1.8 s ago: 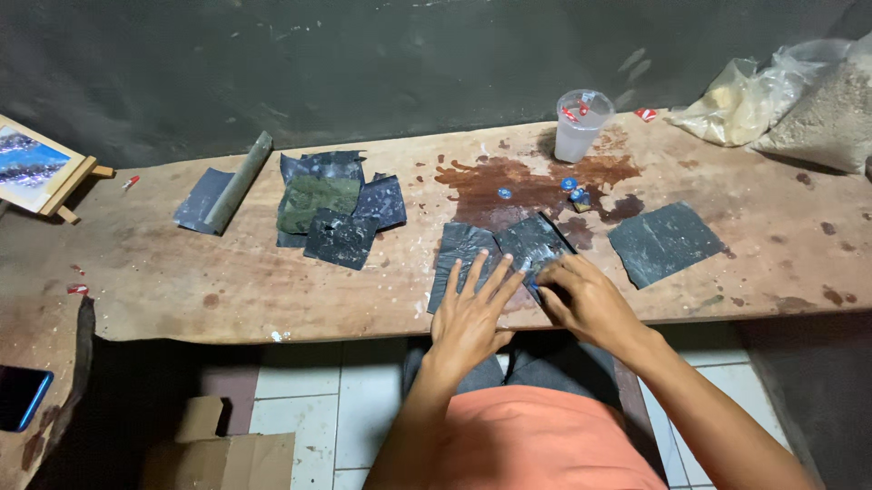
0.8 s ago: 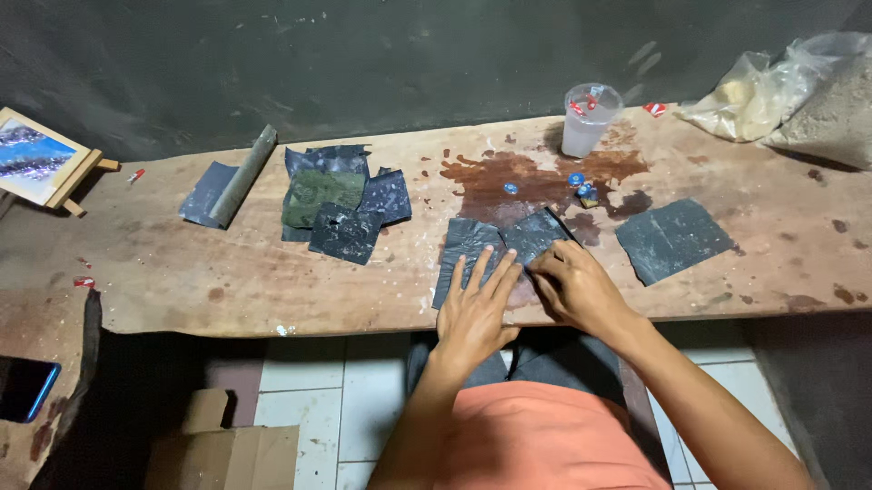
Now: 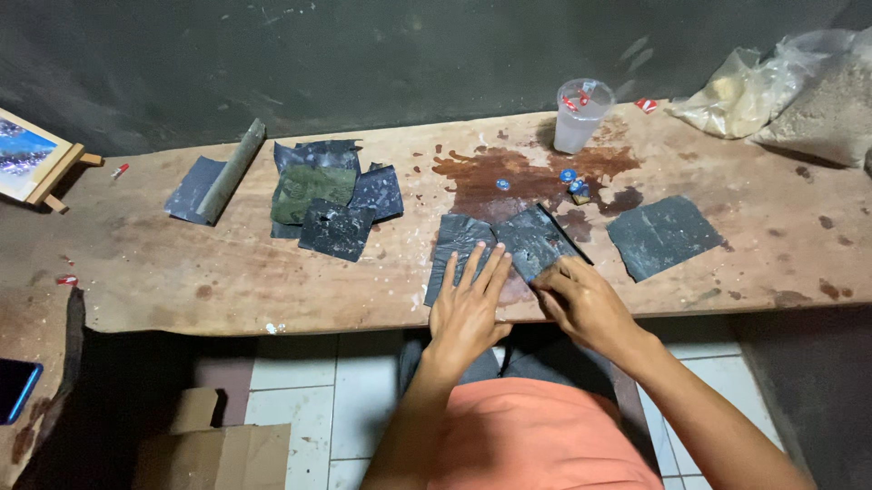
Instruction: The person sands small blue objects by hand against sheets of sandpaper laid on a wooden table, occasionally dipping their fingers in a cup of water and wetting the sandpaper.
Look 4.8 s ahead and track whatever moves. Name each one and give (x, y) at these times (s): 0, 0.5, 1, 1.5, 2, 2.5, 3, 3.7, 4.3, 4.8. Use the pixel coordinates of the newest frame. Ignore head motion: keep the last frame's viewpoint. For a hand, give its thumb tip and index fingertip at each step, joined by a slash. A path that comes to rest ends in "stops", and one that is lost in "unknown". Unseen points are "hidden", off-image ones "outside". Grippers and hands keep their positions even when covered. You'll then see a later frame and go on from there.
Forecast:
small blue stone: hidden hidden hidden hidden hidden hidden hidden (537, 280) (537, 277) (515, 261)
right hand: (538, 296)/(535, 289) (527, 275)/(526, 269) (520, 266)/(520, 261) (526, 273)/(523, 267) (538, 293)/(538, 289) (539, 293)/(535, 288) (530, 277)/(527, 271) (544, 282)/(538, 269) (551, 285)/(547, 278) (520, 275)/(520, 269)

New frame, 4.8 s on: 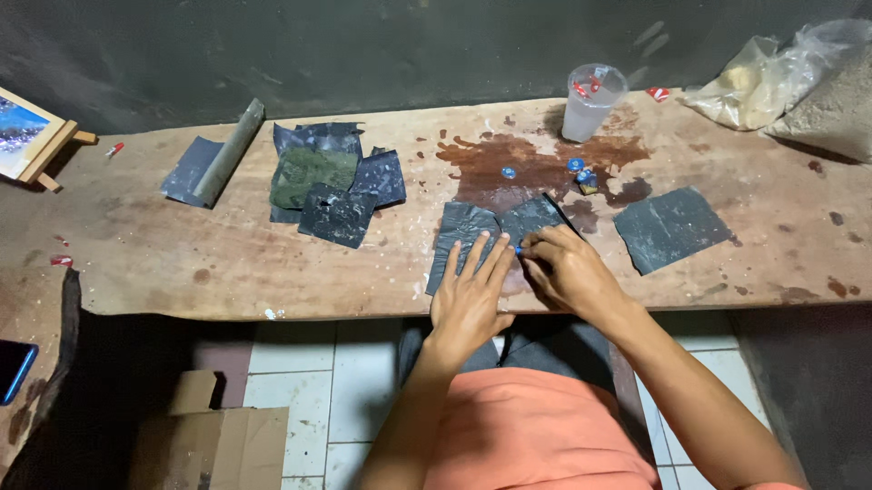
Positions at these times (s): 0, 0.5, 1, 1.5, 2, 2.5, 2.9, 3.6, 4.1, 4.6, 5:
small blue stone: (519, 250) (533, 269) (527, 261) (535, 272) (525, 257) (510, 231) (532, 268) (533, 268) (534, 266) (525, 252) (528, 258)
right hand: (524, 265)/(525, 259) (541, 287)/(537, 282) (535, 279)/(532, 272) (547, 287)/(537, 282) (543, 271)/(537, 270) (520, 242)/(519, 241) (543, 282)/(540, 280) (550, 282)/(545, 282) (550, 282)/(544, 284) (538, 267)/(536, 267) (537, 268)/(537, 269)

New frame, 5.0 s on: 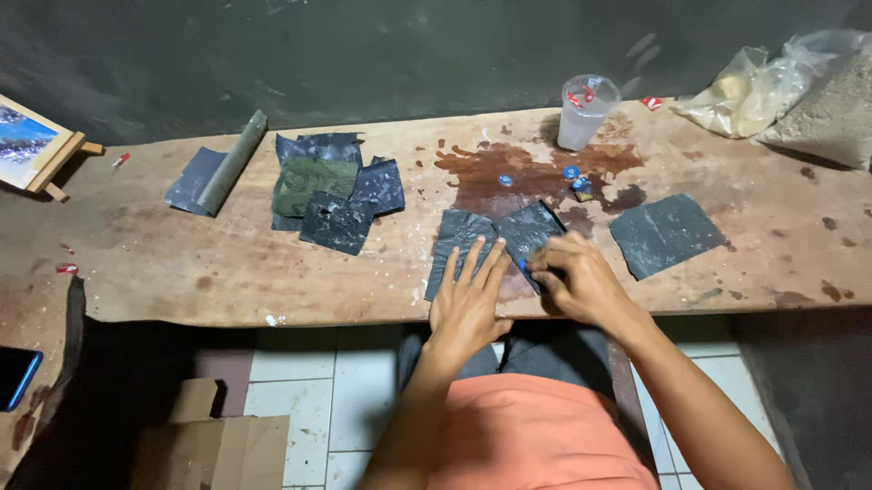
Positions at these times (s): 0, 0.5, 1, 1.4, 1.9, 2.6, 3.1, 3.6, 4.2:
small blue stone: (525, 265) (534, 281) (525, 265) (517, 254) (527, 272) (524, 269) (530, 278) (523, 264) (519, 255)
right hand: (534, 275)/(533, 276) (543, 293)/(545, 294) (535, 282)/(536, 281) (527, 268)/(530, 269) (536, 288)/(539, 289) (535, 285)/(536, 284) (543, 295)/(541, 297) (533, 280)/(536, 281) (531, 271)/(531, 272)

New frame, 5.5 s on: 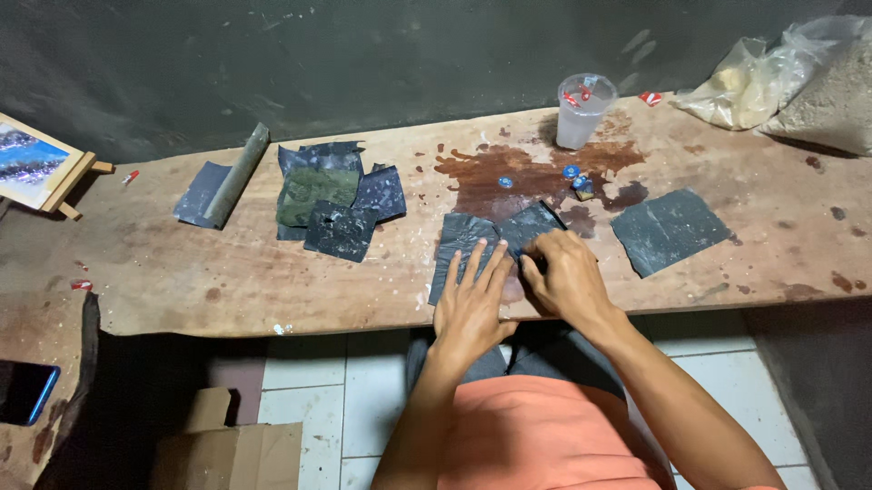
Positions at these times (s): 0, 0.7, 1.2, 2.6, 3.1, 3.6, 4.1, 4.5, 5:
right hand: (524, 260)/(530, 254) (522, 259)/(531, 255) (525, 262)/(533, 260) (522, 257)/(527, 253) (531, 270)/(530, 258) (545, 284)/(548, 278) (528, 268)/(530, 262) (522, 263)/(523, 257) (553, 260)/(542, 241)

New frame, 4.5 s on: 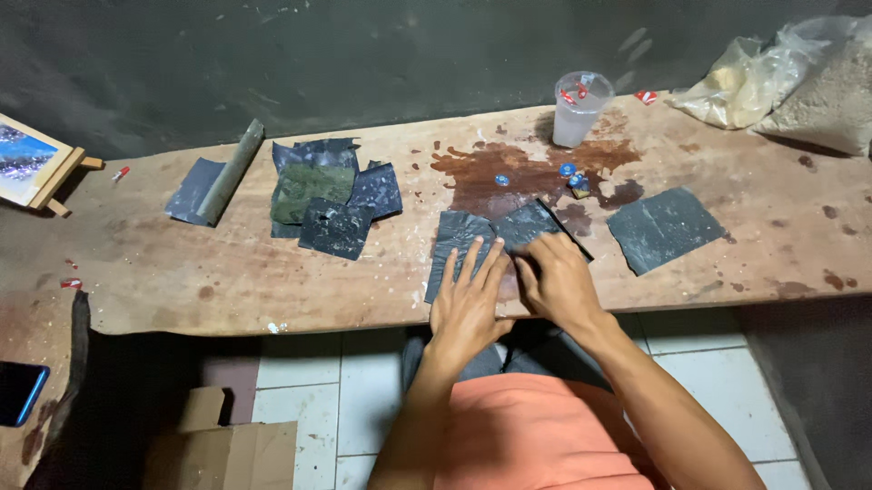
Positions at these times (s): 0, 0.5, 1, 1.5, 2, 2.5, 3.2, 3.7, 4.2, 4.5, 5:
small blue stone: hidden (547, 247) (541, 261) (535, 273) (520, 253) (524, 265) (534, 276) hidden hidden hidden hidden
right hand: (518, 260)/(519, 255) (549, 257)/(539, 239) (534, 271)/(543, 269) (541, 281)/(552, 280) (523, 263)/(534, 263) (528, 275)/(538, 276) (538, 284)/(546, 285) (541, 273)/(539, 269) (532, 260)/(526, 253) (549, 284)/(540, 270) (539, 279)/(532, 266)

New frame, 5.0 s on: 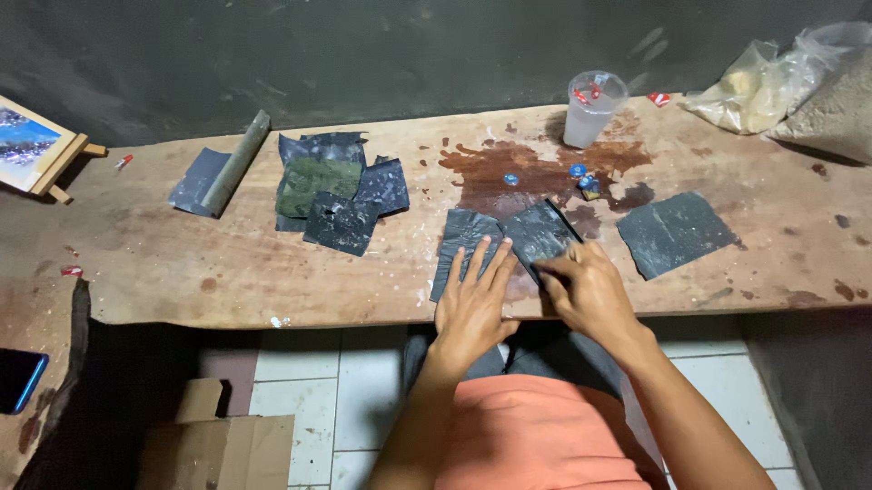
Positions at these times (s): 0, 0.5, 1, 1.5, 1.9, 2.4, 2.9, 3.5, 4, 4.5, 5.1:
right hand: (546, 280)/(538, 267) (538, 272)/(531, 257) (534, 267)/(528, 257) (545, 278)/(544, 266) (535, 265)/(539, 258) (523, 256)/(535, 252) (531, 267)/(538, 261) (529, 264)/(536, 259) (535, 270)/(542, 265) (546, 282)/(551, 277) (531, 205)/(524, 193)

